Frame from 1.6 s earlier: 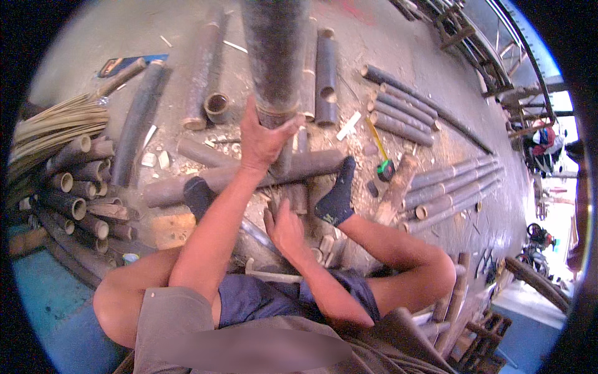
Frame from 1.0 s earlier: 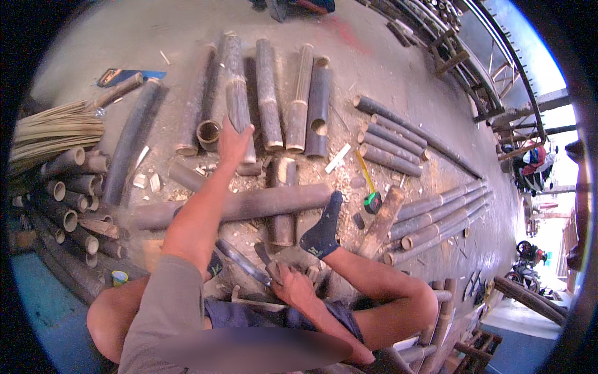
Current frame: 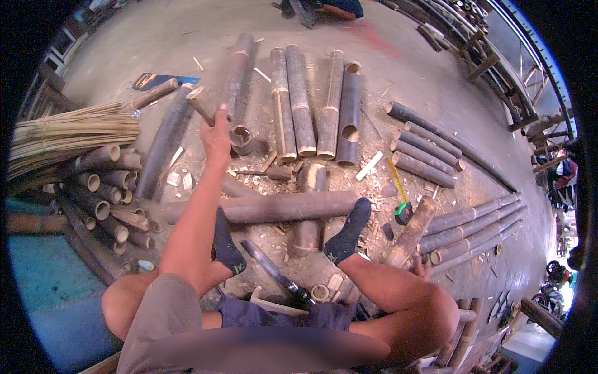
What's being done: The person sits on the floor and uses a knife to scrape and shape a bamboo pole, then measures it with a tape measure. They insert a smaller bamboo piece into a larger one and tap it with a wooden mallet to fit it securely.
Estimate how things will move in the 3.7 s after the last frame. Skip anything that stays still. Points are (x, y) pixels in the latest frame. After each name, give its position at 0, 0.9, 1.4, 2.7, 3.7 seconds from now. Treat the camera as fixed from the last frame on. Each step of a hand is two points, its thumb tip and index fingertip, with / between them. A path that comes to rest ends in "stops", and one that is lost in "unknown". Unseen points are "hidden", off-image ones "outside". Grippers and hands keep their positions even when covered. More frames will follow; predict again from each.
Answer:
gouge chisel with a thick wooden handle: (211, 114) (308, 160) (351, 210) (342, 201) (348, 202)
club-shaped wooden mallet: (411, 232) (493, 233) (481, 259) (425, 233) (497, 260)
left hand: (224, 106)/(224, 111) (316, 170)/(303, 152) (357, 222)/(353, 200) (347, 215)/(340, 200) (353, 213)/(345, 198)
right hand: (406, 265)/(403, 266) (471, 280)/(475, 278) (452, 309)/(452, 283) (427, 252)/(437, 239) (495, 267)/(491, 253)

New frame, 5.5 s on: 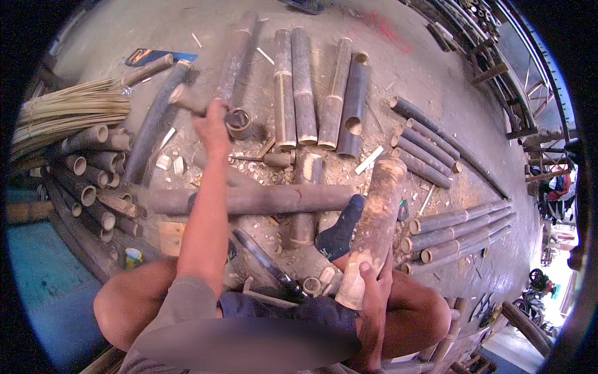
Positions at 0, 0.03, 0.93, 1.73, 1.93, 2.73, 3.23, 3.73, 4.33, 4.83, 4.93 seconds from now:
gouge chisel with a thick wooden handle: (204, 108) (200, 112) (227, 180) (236, 182) (240, 182) (245, 186) (252, 183) (252, 183) stops
club-shaped wooden mallet: (374, 226) (373, 225) (354, 206) (328, 217) (322, 214) (132, 188) (84, 184) (51, 171) (63, 178) (214, 191) (209, 172)
left hand: (233, 97)/(224, 96) (220, 98)/(213, 98) (227, 163)/(235, 166) (243, 171)/(250, 179) (252, 174)/(255, 181) (262, 183)/(256, 175) (263, 182)/(261, 176) (266, 181)/(267, 177) (268, 179)/(262, 174) (262, 177)/(262, 175) (263, 177)/(264, 176)
right hand: (363, 265)/(387, 243) (360, 264)/(385, 241) (326, 270)/(360, 236) (314, 276)/(347, 238) (311, 274)/(345, 235) (200, 216)/(142, 158) (153, 205)/(102, 153) (132, 191)/(76, 140) (151, 219)/(102, 159) (249, 211)/(212, 166) (265, 205)/(232, 151)

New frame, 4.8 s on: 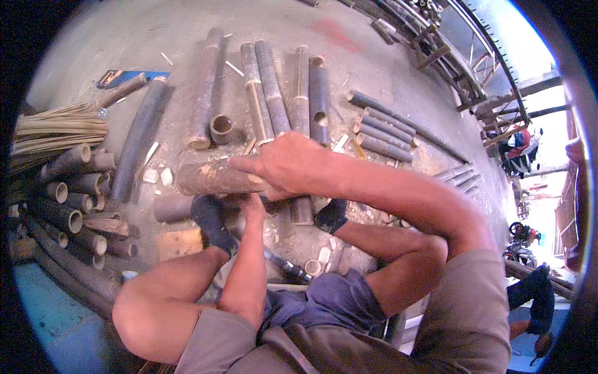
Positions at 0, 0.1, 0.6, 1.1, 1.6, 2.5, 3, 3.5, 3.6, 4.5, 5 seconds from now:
gouge chisel with a thick wooden handle: (244, 184) (244, 184) (257, 183) (272, 182) (342, 193) (326, 178) (320, 179) (231, 162) (234, 173) (248, 195) (244, 188)
club-shaped wooden mallet: (229, 176) (227, 157) (240, 171) (356, 157) (418, 192) (428, 186) (362, 192) (345, 193) (333, 187) (209, 151) (234, 156)
left hand: (248, 178)/(247, 178) (249, 178)/(250, 178) (245, 177)/(243, 176) (284, 175)/(277, 173) (347, 200)/(340, 183) (329, 186)/(324, 172) (325, 187)/(318, 172) (242, 150)/(236, 153) (241, 159)/(241, 164) (259, 176)/(242, 169) (254, 186)/(247, 176)
right hand: (262, 190)/(225, 155) (278, 179)/(246, 137) (267, 178)/(235, 143) (367, 208)/(382, 167) (396, 238)/(403, 222) (395, 208)/(397, 203) (373, 206)/(374, 201) (345, 220)/(350, 202) (338, 224)/(344, 199) (284, 182)/(250, 134) (276, 173)/(238, 136)

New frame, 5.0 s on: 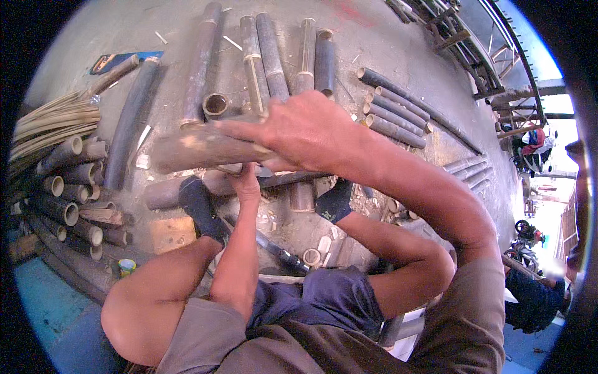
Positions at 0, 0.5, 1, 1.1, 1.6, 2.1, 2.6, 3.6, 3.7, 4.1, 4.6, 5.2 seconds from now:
gouge chisel with a thick wooden handle: (243, 169) (242, 170) (242, 171) (258, 165) (336, 158) (321, 158) (187, 84) (335, 162) (334, 161) (331, 158) (333, 162) (329, 165)
club-shaped wooden mallet: (215, 148) (182, 152) (226, 144) (225, 120) (414, 165) (367, 179) (358, 171) (406, 177) (407, 176) (379, 176) (413, 166) (376, 185)
left hand: (253, 167)/(246, 157) (248, 167)/(238, 159) (252, 163)/(243, 158) (274, 161)/(263, 154) (345, 168)/(337, 151) (327, 163)/(319, 147) (204, 75)/(197, 84) (346, 170)/(334, 155) (345, 169)/(332, 155) (341, 168)/(329, 155) (339, 170)/(330, 158) (336, 174)/(327, 160)
right hand: (265, 165)/(218, 125) (250, 175)/(203, 126) (280, 169)/(243, 120) (302, 164)/(281, 98) (404, 211)/(420, 191) (366, 205)/(379, 190) (356, 202)/(368, 186) (390, 224)/(406, 202) (393, 224)/(408, 201) (374, 213)/(397, 189) (406, 192)/(416, 180) (403, 199)/(406, 187)

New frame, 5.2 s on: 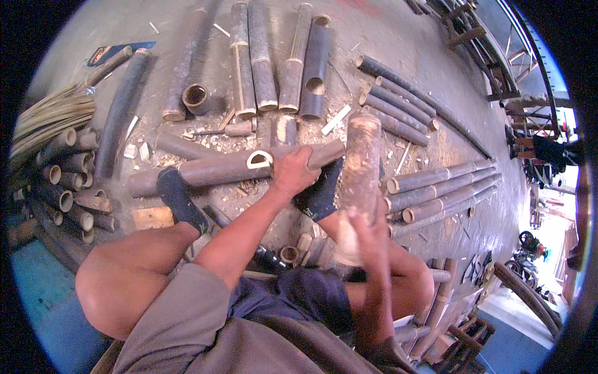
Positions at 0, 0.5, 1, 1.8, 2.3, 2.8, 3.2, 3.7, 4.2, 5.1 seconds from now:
gouge chisel with a thick wooden handle: (311, 159) (308, 180) (206, 155) (225, 181) (233, 168) (251, 172) (323, 177) (311, 158) (312, 162) (305, 163)
club-shaped wooden mallet: (358, 185) (374, 187) (313, 166) (119, 181) (138, 177) (164, 114) (414, 178) (423, 169) (363, 179) (360, 188)
left hand: (319, 169)/(310, 154) (312, 180)/(307, 161) (219, 142)/(222, 147) (233, 160)/(228, 159) (242, 160)/(235, 154) (261, 163)/(251, 160) (333, 186)/(325, 166) (321, 166)/(310, 149) (320, 171)/(310, 156) (313, 170)/(303, 151)
right hand: (386, 205)/(394, 191) (366, 214)/(386, 194) (310, 209)/(345, 163) (190, 190)/(152, 159) (165, 192)/(123, 156) (240, 178)/(230, 90) (384, 231)/(413, 203) (375, 224)/(415, 199) (359, 214)/(387, 189) (354, 212)/(377, 190)

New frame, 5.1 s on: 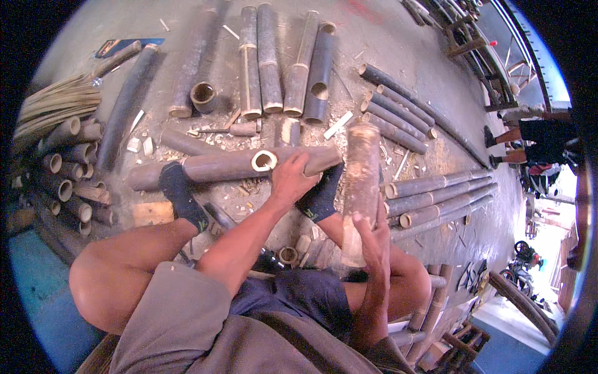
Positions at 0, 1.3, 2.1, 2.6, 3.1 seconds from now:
gouge chisel with a thick wooden handle: (307, 165) (253, 177) (265, 121) (190, 136) (214, 128)
club-shaped wooden mallet: (361, 189) (183, 144) (373, 178) (374, 168) (350, 166)
left hand: (315, 172)/(306, 153) (266, 171)/(261, 163) (277, 129)/(259, 112) (206, 148)/(198, 129) (225, 123)/(214, 105)
right hand: (355, 212)/(376, 192) (246, 183)/(224, 118) (372, 187)/(374, 180) (348, 182)/(367, 176) (244, 241)/(247, 232)

